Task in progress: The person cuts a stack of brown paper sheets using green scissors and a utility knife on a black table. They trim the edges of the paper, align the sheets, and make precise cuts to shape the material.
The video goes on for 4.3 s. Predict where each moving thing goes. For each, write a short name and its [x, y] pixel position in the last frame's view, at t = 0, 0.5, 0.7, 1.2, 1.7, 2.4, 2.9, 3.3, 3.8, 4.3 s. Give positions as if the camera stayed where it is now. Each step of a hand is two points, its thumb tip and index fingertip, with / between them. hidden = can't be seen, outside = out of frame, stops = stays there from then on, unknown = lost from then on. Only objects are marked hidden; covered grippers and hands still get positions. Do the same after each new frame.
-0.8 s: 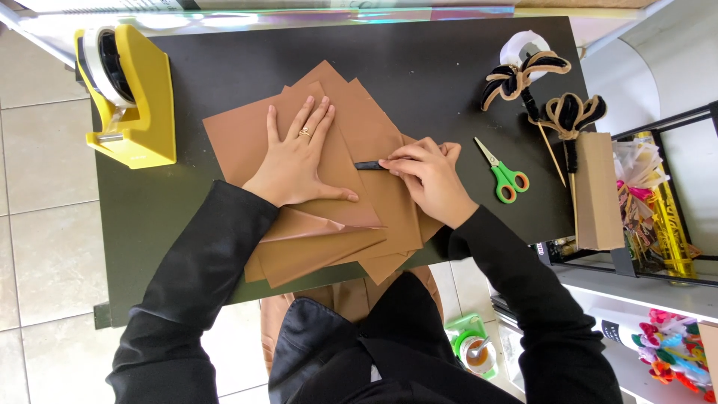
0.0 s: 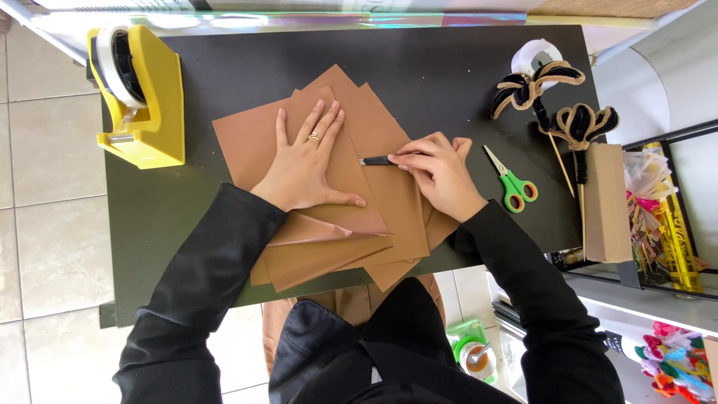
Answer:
black utility knife: [385, 160] [383, 150] [380, 147] [377, 141] [376, 135] [374, 129] [374, 126] [371, 123] [367, 111] [364, 102]
left hand: [366, 203]/[342, 114] [366, 203]/[342, 114] [367, 203]/[342, 113] [359, 165]/[337, 104] [362, 168]/[331, 87] [362, 167]/[329, 87] [361, 167]/[330, 88] [361, 167]/[330, 88] [361, 168]/[331, 87] [361, 166]/[326, 83]
right hand: [401, 161]/[394, 164] [403, 151]/[393, 154] [396, 148]/[389, 151] [390, 140]/[383, 142] [393, 131]/[381, 136] [391, 126]/[380, 132] [393, 124]/[377, 129] [391, 119]/[372, 123] [386, 108]/[369, 114] [384, 98]/[368, 104]

